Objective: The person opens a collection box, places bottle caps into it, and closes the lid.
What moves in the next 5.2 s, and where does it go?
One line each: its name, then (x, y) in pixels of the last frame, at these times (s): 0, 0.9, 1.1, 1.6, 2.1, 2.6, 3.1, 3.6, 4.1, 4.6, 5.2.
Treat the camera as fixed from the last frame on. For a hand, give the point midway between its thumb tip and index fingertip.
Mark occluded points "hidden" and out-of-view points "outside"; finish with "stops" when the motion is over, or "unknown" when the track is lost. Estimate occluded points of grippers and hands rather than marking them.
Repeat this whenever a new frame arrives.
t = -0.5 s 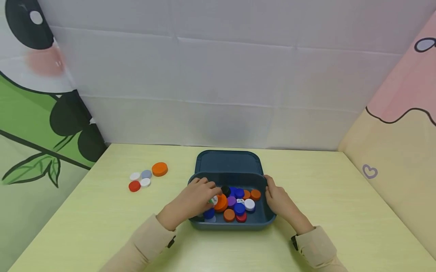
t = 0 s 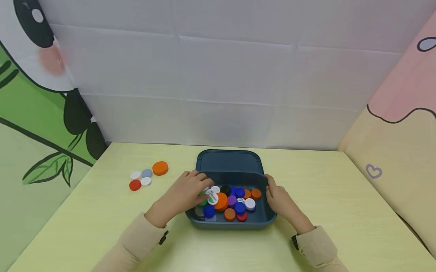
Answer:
red bottle cap: (135, 185) (135, 185) (135, 185) (138, 184) (138, 186) (145, 181) (174, 176) (203, 183) (214, 184) (213, 191) (211, 189)
left hand: (204, 192) (149, 178) (141, 179) (135, 183) (134, 185) (143, 180) (172, 177) (201, 184) (211, 186) (210, 191) (205, 188)

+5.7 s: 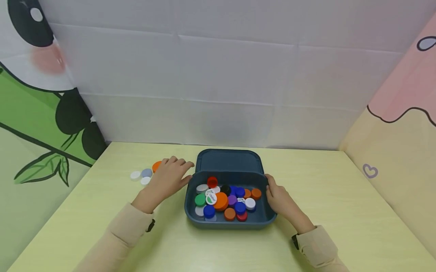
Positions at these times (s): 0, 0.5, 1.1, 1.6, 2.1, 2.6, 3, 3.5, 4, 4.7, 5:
white bottle cap: (145, 181) (147, 180) (149, 180) (148, 181) (150, 180) (167, 174) (189, 184) (201, 201) (200, 208) (200, 215) (200, 213)
left hand: (186, 172) (153, 176) (144, 179) (143, 181) (146, 180) (163, 175) (185, 184) (195, 202) (195, 208) (196, 205) (193, 195)

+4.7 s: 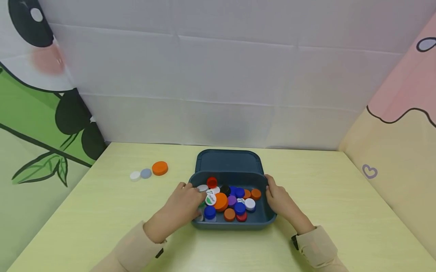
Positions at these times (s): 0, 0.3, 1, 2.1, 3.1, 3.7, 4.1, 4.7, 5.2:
large orange bottle cap: (160, 168) (160, 168) hidden (163, 167) (166, 163) (181, 156) (203, 164) (223, 180) (222, 188)
left hand: (196, 206) (193, 195) (167, 171) (159, 167) (162, 162) (178, 156) (200, 165) (220, 181) (219, 188)

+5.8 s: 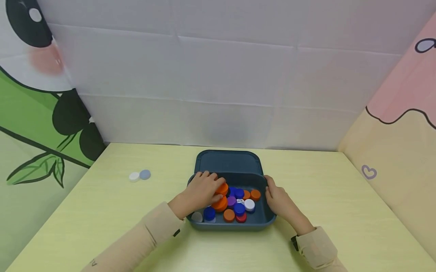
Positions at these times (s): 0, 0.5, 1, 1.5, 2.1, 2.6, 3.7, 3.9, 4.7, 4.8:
pale blue bottle cap: (145, 175) (145, 175) (145, 175) (146, 174) (147, 174) (146, 175) (153, 169) (161, 165) (205, 182) (210, 188)
left hand: (218, 189) (213, 183) (188, 170) (157, 167) (142, 171) (140, 174) (147, 168) (155, 165) (199, 182) (204, 188)

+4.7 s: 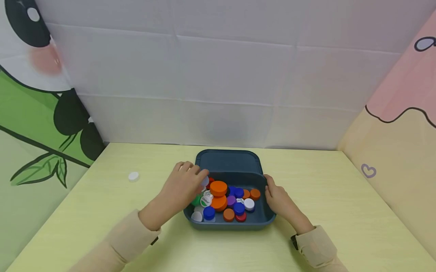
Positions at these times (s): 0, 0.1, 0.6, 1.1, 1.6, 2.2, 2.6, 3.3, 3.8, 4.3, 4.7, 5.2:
pale blue bottle cap: (205, 181) (210, 187) (222, 211) (221, 215) (220, 216) (225, 208) stops
white bottle cap: (134, 176) (134, 176) (134, 176) (134, 176) (134, 176) (134, 176) (134, 176) hidden hidden (138, 174) (139, 173) (151, 166)
left hand: (199, 181) (204, 188) (217, 209) (216, 216) (215, 217) (212, 208) (196, 189) (155, 166) (137, 168) (134, 173) (134, 173) (148, 167)

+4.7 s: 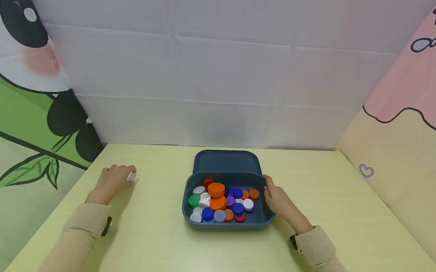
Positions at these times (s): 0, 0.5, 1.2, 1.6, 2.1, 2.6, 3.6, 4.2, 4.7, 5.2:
white bottle cap: (133, 177) (145, 170) (182, 171) (209, 183) (231, 195) (233, 200) (231, 202) stops
left hand: (128, 176) (142, 170) (179, 172) (204, 184) (225, 195) (228, 199) (227, 200) (216, 178) (203, 161) (191, 158)

